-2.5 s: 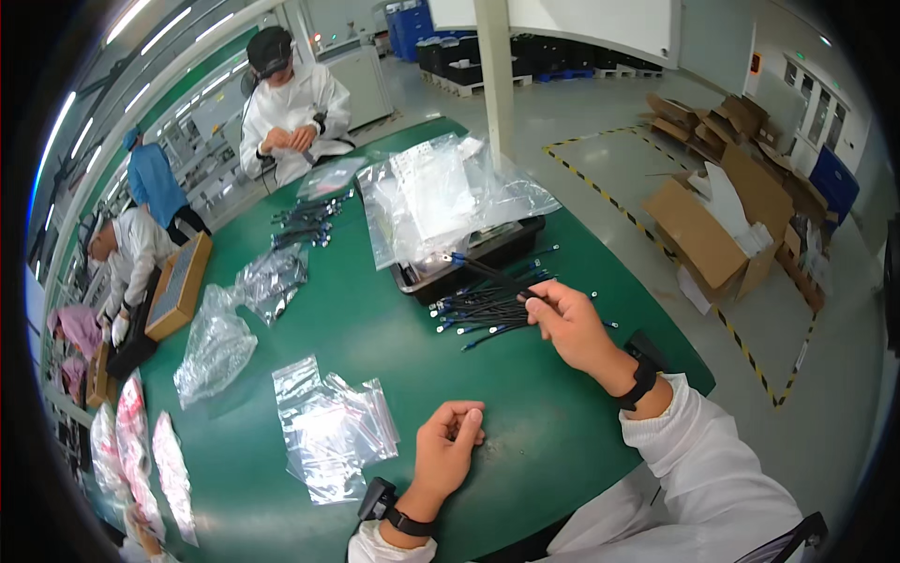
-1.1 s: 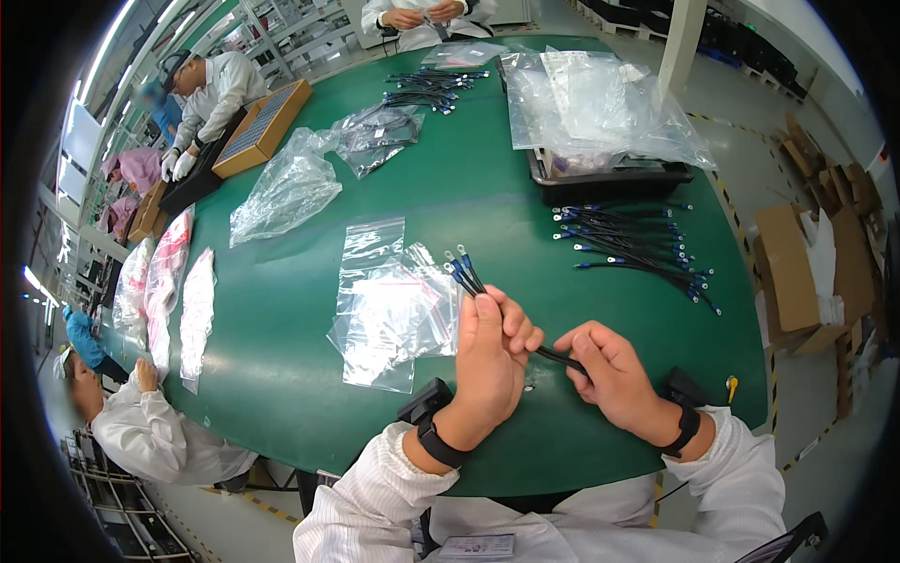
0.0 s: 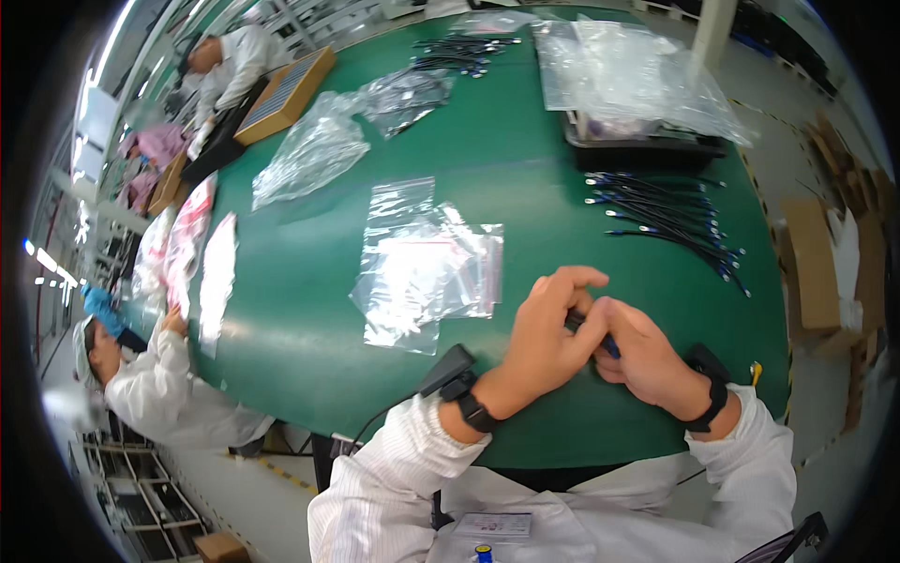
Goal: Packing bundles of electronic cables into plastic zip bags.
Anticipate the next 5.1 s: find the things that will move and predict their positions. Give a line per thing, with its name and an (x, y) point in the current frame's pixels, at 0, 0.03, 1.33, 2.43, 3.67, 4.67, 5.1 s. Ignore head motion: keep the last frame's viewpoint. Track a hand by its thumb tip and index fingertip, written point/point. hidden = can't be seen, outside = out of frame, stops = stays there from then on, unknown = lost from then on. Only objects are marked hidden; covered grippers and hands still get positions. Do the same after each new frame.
bundle of black cables with blue terminals: (579, 324) (576, 317) (593, 368) (628, 318) (643, 307) (643, 315) (639, 320)
clear plastic zip bag: hidden hidden hidden (478, 208) (593, 331) (589, 340) (588, 342)
left hand: (602, 302)/(594, 278) (600, 300)/(591, 276) (625, 360)/(628, 347) (469, 231)/(473, 228) (579, 315)/(580, 336) (579, 322)/(580, 351) (584, 333)/(582, 360)
right hand: (609, 299)/(590, 329) (609, 299)/(589, 330) (562, 429)/(550, 427) (582, 350)/(573, 365) (609, 329)/(603, 369) (605, 343)/(604, 381) (599, 350)/(590, 380)

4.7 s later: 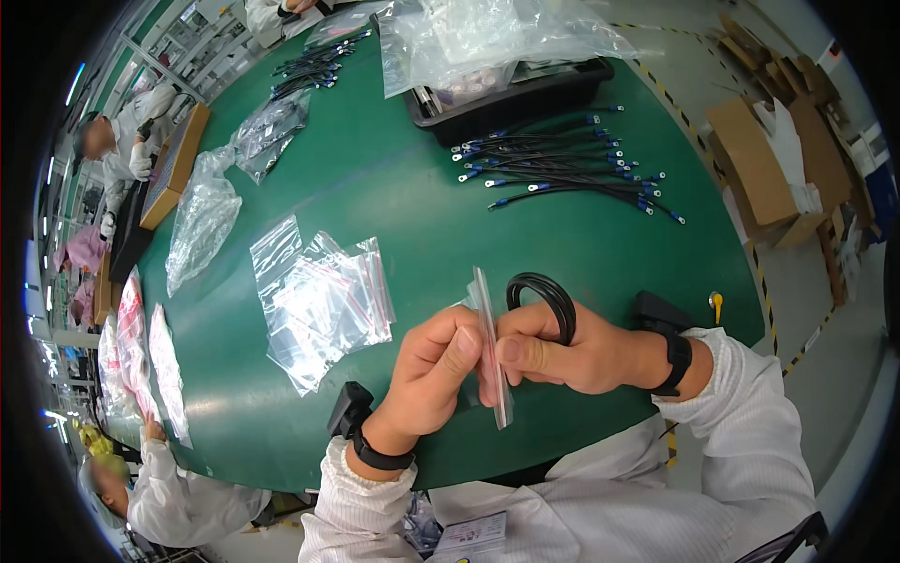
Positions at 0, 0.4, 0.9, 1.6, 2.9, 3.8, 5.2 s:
clear plastic zip bag: (488, 345) (488, 347) (489, 347) (492, 331) (491, 316) (488, 320) (491, 312)
left hand: (468, 330)/(486, 357) (477, 341)/(489, 367) (467, 338)/(493, 358) (490, 339)/(479, 345) (484, 338)/(487, 342) (476, 338)/(488, 350) (485, 333)/(482, 337)
right hand: (502, 348)/(522, 383) (500, 355)/(507, 385) (503, 353)/(509, 383) (500, 354)/(513, 383) (503, 342)/(521, 355) (508, 359)/(532, 369) (509, 349)/(515, 365)

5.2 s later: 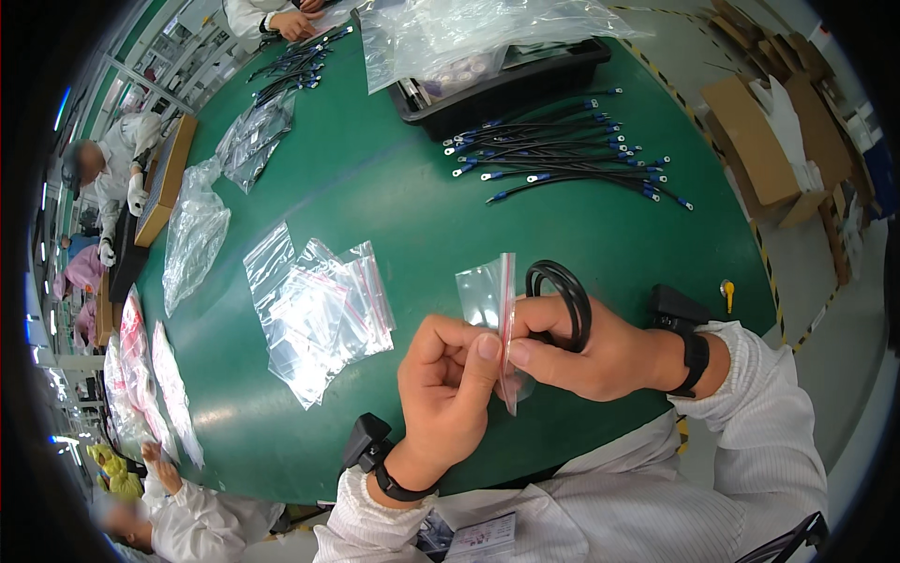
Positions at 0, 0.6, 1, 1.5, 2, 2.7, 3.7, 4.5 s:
bundle of black cables with blue terminals: (564, 293) (544, 299) (548, 295) (534, 292) (520, 292) (550, 243) (512, 288) (498, 339)
clear plastic zip bag: (494, 318) (502, 321) (499, 337) (449, 285) (450, 268) (427, 243) (494, 279) (481, 314)
left hand: (489, 341)/(486, 344) (495, 335)/(492, 354) (490, 335)/(500, 358) (451, 330)/(440, 340) (490, 330)/(482, 318) (418, 294)/(408, 283) (479, 331)/(496, 312) (482, 316)/(495, 286)
right hand: (515, 357)/(522, 372) (514, 353)/(530, 357) (509, 353)/(521, 376) (503, 313)/(518, 302) (508, 309)/(493, 288) (515, 300)/(533, 318) (518, 272)/(549, 343) (478, 358)/(529, 398)

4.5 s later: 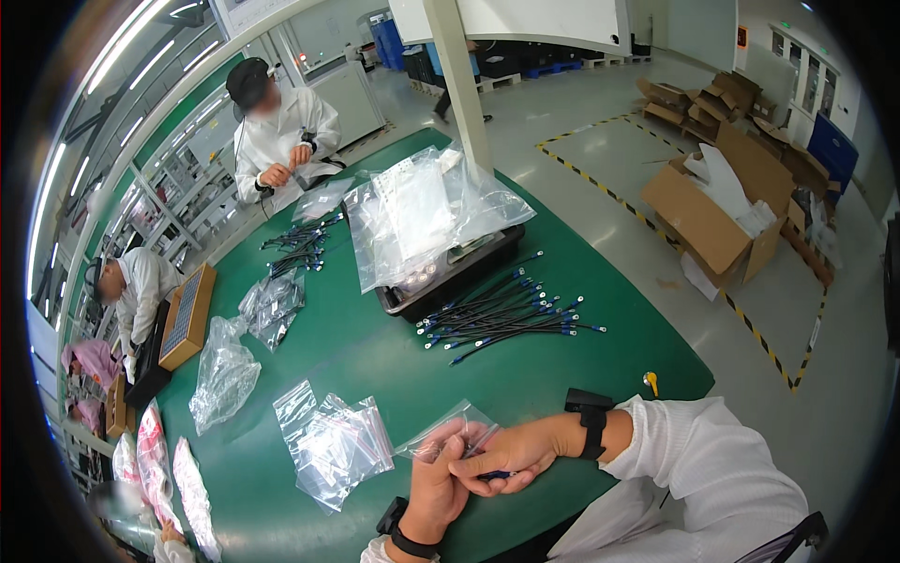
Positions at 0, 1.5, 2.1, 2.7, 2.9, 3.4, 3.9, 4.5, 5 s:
bundle of black cables with blue terminals: (464, 453) (424, 439) (419, 434) (424, 422) (435, 416) (434, 426) (438, 426) (438, 468) (439, 451)
clear plastic zip bag: (450, 438) (417, 424) (412, 418) (421, 414) (435, 420) (430, 421) (428, 423) (436, 468) (434, 444)
left hand: (451, 439)/(461, 420) (418, 419)/(416, 409) (406, 417)/(409, 409) (416, 419)/(437, 403) (461, 423)/(493, 427) (448, 429)/(432, 428) (463, 435)/(443, 432) (427, 427)/(410, 417) (417, 431)/(404, 430)
right hand: (450, 465)/(492, 490) (462, 449)/(437, 413) (453, 477)/(448, 405) (471, 439)/(444, 405) (479, 428)/(456, 395) (478, 431)/(455, 404) (477, 435)/(449, 403) (467, 466)/(442, 448) (447, 455)/(436, 425)

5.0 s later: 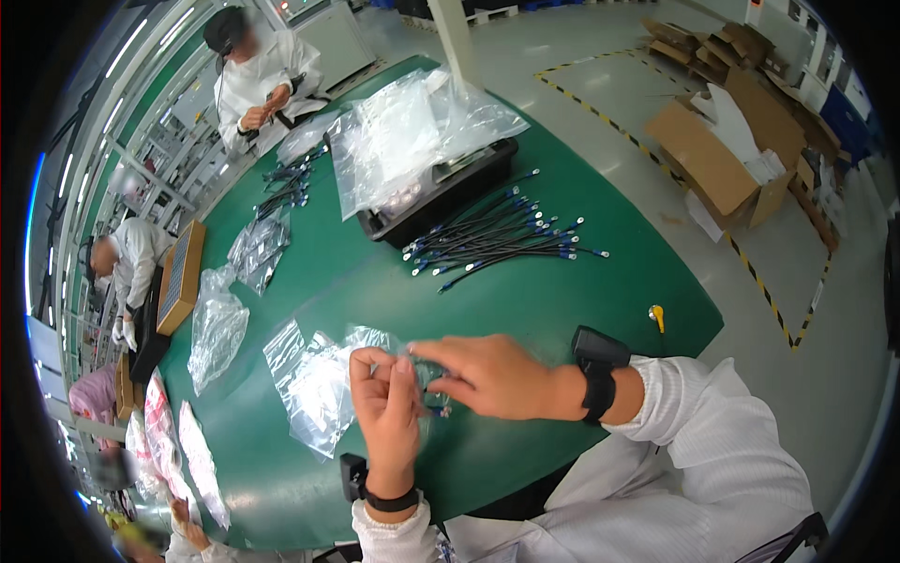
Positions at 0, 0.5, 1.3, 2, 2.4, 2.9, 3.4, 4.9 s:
bundle of black cables with blue terminals: (427, 386) (433, 381) (475, 391) (485, 390) (485, 392) (492, 392) (493, 392) (497, 416)
clear plastic zip bag: (422, 377) (430, 377) (474, 376) (464, 354) (464, 358) (468, 358) (470, 361) (477, 388)
left hand: (403, 364)/(390, 362) (401, 371)/(381, 362) (443, 373)/(445, 363) (405, 346)/(412, 345) (416, 355)/(419, 358) (415, 357)/(418, 361) (424, 355)/(422, 359) (447, 361)/(444, 360)
right hand: (437, 389)/(424, 356) (448, 369)/(467, 367) (472, 322)/(476, 349) (472, 302)/(472, 315) (473, 302)/(472, 317) (473, 305)/(472, 319) (479, 300)/(478, 314) (473, 327)/(476, 337)

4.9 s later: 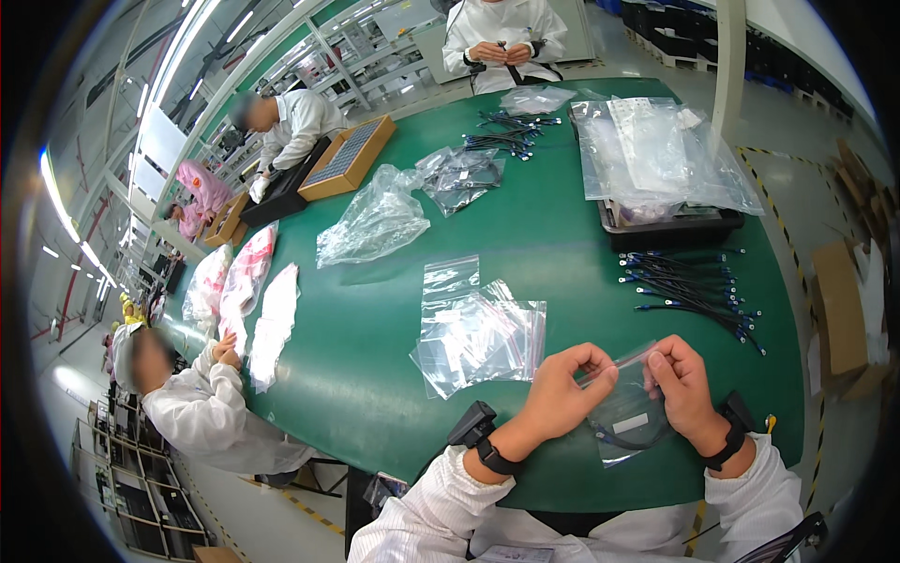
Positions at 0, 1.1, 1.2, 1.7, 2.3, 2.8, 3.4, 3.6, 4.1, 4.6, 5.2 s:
bundle of black cables with blue terminals: (626, 441) (632, 461) (632, 461) (634, 459) (639, 426) (364, 510) hidden hidden hidden hidden hidden
clear plastic zip bag: (624, 408) (625, 437) (624, 437) (627, 434) (642, 381) (358, 493) hidden hidden hidden hidden hidden
bundle of black cables with blue terminals: hidden hidden hidden hidden hidden hidden hidden (691, 310) (695, 311) (637, 336) (609, 386)
left hand: (615, 373)/(609, 371) (626, 385)/(619, 385) (626, 384)/(619, 385) (627, 387)/(622, 384) (611, 372)/(607, 377) (333, 489)/(332, 500) (345, 393)/(356, 406) (528, 340)/(523, 354) (633, 367)/(619, 378) (626, 354)/(630, 330) (609, 344)/(632, 352)
right hand: (654, 355)/(648, 365) (633, 382)/(633, 383) (633, 381)/(633, 383) (639, 374)/(639, 378) (678, 323)/(677, 330) (704, 290)/(701, 292) (706, 309)/(704, 291) (685, 309)/(690, 298) (693, 308)/(696, 307) (649, 354)/(643, 355) (615, 400)/(620, 409)

